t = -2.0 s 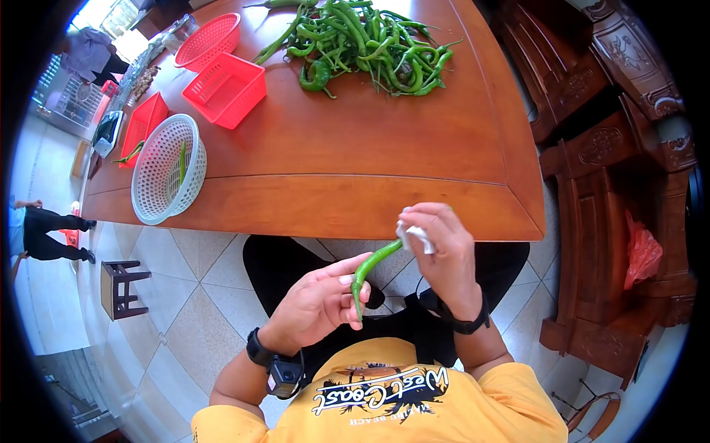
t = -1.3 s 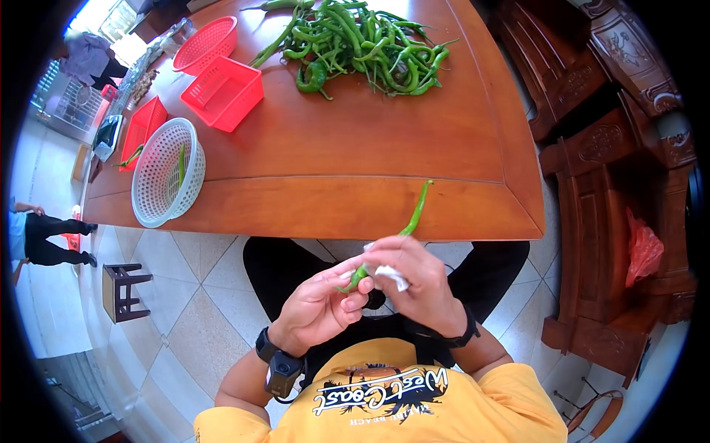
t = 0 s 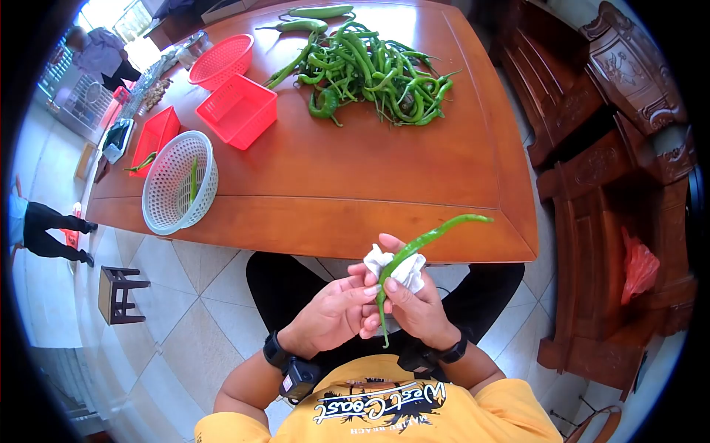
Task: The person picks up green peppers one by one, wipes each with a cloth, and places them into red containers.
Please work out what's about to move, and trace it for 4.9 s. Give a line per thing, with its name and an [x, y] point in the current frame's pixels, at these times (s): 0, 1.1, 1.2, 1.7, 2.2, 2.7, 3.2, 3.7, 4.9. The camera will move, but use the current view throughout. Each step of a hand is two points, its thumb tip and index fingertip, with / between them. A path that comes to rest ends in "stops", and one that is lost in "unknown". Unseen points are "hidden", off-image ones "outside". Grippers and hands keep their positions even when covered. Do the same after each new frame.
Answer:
long green pepper: [410, 248] [397, 238] [391, 242] [400, 296] [382, 285] [351, 284] [381, 290] [389, 287] [381, 298]
white cloth: [396, 268] [403, 269] [402, 273] [453, 239] [408, 359] [449, 268] [411, 267] [444, 254] [417, 262]
left hand: [367, 288]/[384, 281] [380, 308]/[375, 289] [377, 312]/[371, 296] [347, 309]/[353, 297] [368, 291]/[389, 303] [343, 279]/[354, 275] [379, 304]/[371, 294] [372, 311]/[368, 298] [369, 313]/[360, 304]
right hand: [389, 281]/[383, 236] [387, 289]/[379, 246] [381, 288]/[374, 250] [454, 241]/[436, 214] [391, 375]/[390, 366] [449, 277]/[443, 236] [409, 275]/[403, 232] [467, 246]/[446, 212] [439, 257]/[402, 249]

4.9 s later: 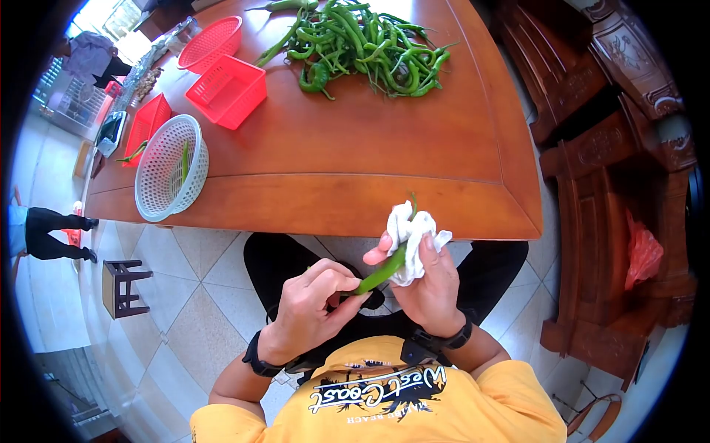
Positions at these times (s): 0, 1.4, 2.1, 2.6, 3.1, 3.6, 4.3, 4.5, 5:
long green pepper: [375, 278] [354, 282] [364, 276] [376, 260] [362, 264] [366, 256] [326, 247] [325, 245] [315, 259]
white cloth: [413, 238] [390, 257] [392, 259] [424, 226] [380, 246] [401, 252] [384, 263] [363, 272] [415, 228]
left hand: [363, 294]/[353, 285] [348, 267]/[371, 253] [363, 268]/[375, 247] [368, 289]/[372, 257] [364, 283]/[368, 249] [361, 284]/[367, 245] [334, 258]/[331, 241] [337, 262]/[336, 244] [302, 268]/[294, 247]
right hand: [437, 232]/[396, 224] [386, 255]/[386, 240] [390, 265]/[391, 243] [425, 227]/[418, 212] [385, 267]/[371, 237] [401, 259]/[395, 242] [386, 270]/[377, 249] [364, 281]/[352, 257] [412, 235]/[413, 213]

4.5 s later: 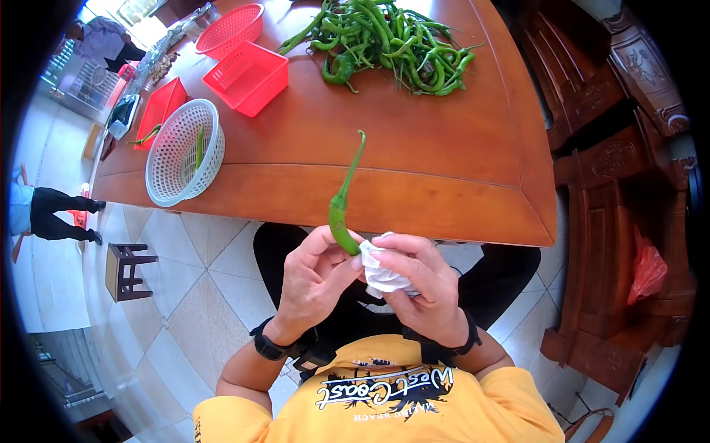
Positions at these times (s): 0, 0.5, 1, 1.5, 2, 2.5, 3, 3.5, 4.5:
long green pepper: [346, 240] [336, 255] [379, 260] [382, 268] [392, 251] [404, 263] [399, 233] [414, 209] [410, 211]
white cloth: [384, 270] [437, 229] [410, 263] [438, 253] [455, 238] [457, 246] [492, 221] [379, 255] [380, 254]
left hand: [358, 258]/[357, 239] [322, 263]/[315, 240] [373, 271]/[376, 260] [369, 281]/[376, 267] [339, 257]/[307, 201] [365, 278]/[371, 262] [367, 271]/[372, 251] [380, 262]/[398, 247] [373, 251]/[392, 236]
right hand: [383, 279]/[375, 254] [432, 235]/[437, 213] [396, 269]/[387, 246] [430, 245]/[424, 221] [452, 222]/[447, 199] [461, 218]/[453, 194] [506, 209]/[509, 186] [387, 270]/[387, 258] [385, 269]/[388, 256]

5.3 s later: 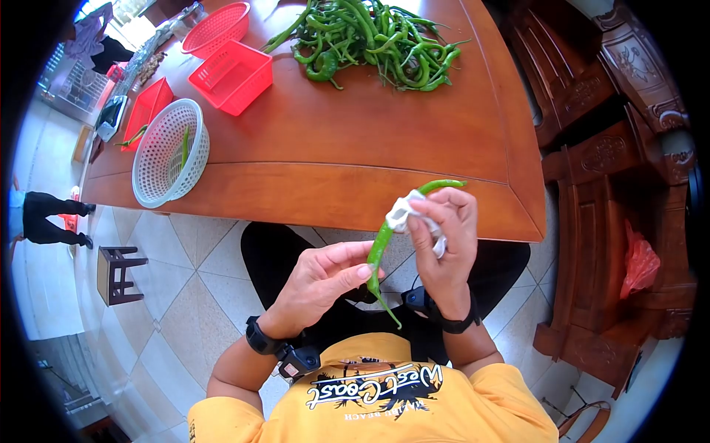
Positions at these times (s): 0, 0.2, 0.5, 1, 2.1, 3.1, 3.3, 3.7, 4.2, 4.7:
long green pepper: [385, 235] [397, 210] [399, 213] [406, 253] [404, 243] [340, 184] [240, 165] [99, 135] [117, 116] [134, 134]
white cloth: [409, 217] [375, 254] [381, 258] [463, 202] [453, 213] [365, 267] [373, 250] [398, 229] [390, 227] [396, 230]
left hand: [370, 267]/[383, 249] [370, 270]/[374, 242] [370, 276]/[371, 247] [366, 281]/[372, 267] [371, 274]/[370, 259] [289, 228]/[311, 209] [204, 219]/[213, 189] [103, 163]/[100, 154] [114, 126]/[111, 119] [81, 103]/[97, 90]
right hand: [410, 219]/[414, 202] [378, 259]/[382, 242] [375, 261]/[379, 248] [456, 196]/[464, 187] [445, 210]/[452, 197] [372, 274]/[369, 268] [378, 255]/[377, 249] [399, 231]/[401, 223] stops

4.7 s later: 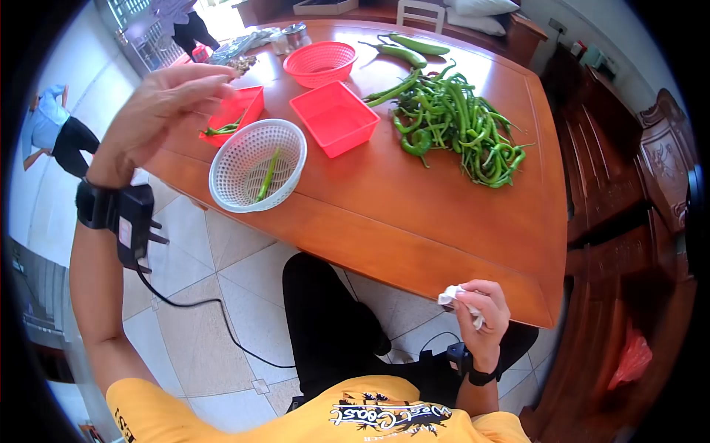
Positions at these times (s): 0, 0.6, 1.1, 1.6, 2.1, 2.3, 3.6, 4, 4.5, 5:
white cloth: [456, 299] [499, 299] [495, 300] [480, 297] [446, 315] [452, 312] [478, 297] [442, 324] [471, 307] [460, 324]
U-shaped green pepper: hidden hidden [422, 112] [401, 196] [449, 299] [443, 328] [435, 310] [444, 303] [448, 320] [443, 323]
left hand: [217, 82]/[231, 77] [412, 120]/[423, 98] [416, 116]/[419, 106] [400, 180]/[399, 185] [431, 310]/[437, 303] [435, 320]/[441, 310] [420, 306]/[430, 292] [423, 297]/[439, 298] [434, 330]/[443, 335] [433, 330]/[445, 341]
right hand: [455, 301]/[460, 294] [495, 303]/[506, 295] [493, 303]/[503, 295] [478, 302]/[488, 291] [443, 324]/[459, 313] [451, 315]/[464, 305] [477, 297]/[486, 291] [443, 328]/[453, 320] [467, 309]/[479, 302] [451, 320]/[459, 313]

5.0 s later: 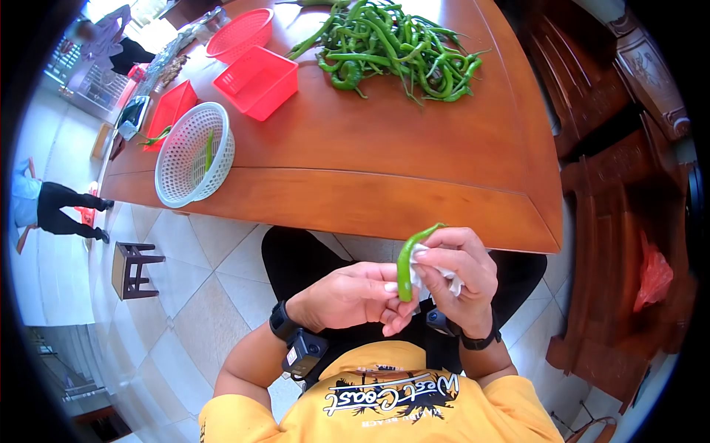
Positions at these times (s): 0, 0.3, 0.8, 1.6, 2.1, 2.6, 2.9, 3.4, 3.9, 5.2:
long green pepper: [160, 136] [160, 136] [160, 136] [160, 136] [160, 136] [160, 136] [160, 136] [163, 126] [142, 131] [184, 177]
white cloth: [427, 269] [427, 261] [336, 284] [394, 221] [394, 224] [391, 225] [385, 225] [377, 227] [371, 228] [384, 231]
U-shaped green pepper: [405, 271] [383, 241] [328, 236] [390, 175] [392, 180] [389, 182] [387, 184] [383, 185] [381, 188] [388, 192]
white round basket: [194, 154] [194, 154] [194, 154] [159, 135] [137, 124] [124, 168] [123, 156] stops
slender green pepper: [209, 153] [209, 153] [209, 153] [171, 128] [233, 138] stops
thin curved green pepper: [156, 138] [156, 138] [156, 138] [156, 138] [156, 138] [156, 138] [156, 138] [163, 133] [143, 139] [185, 185]
red rectangular basket: [257, 82] [257, 82] [257, 82] [257, 82] [257, 82] [257, 82] [257, 82] [257, 82] [257, 82] [251, 68]
left hand: [393, 282]/[416, 292] [369, 247]/[385, 252] [314, 254]/[325, 254] [162, 182]/[154, 189] [139, 172]/[135, 186] [116, 189]/[120, 191] [131, 170]/[132, 169] [159, 133]/[160, 132] [127, 149]/[129, 141] [245, 86]/[243, 77]
right hand: [416, 265]/[420, 255] [412, 254]/[417, 230] [325, 266]/[322, 254] [384, 198]/[384, 192] [386, 198]/[384, 192] [384, 201]/[384, 195] [381, 203]/[382, 197] [374, 208]/[376, 198] [368, 211]/[370, 200] [375, 219]/[379, 204]

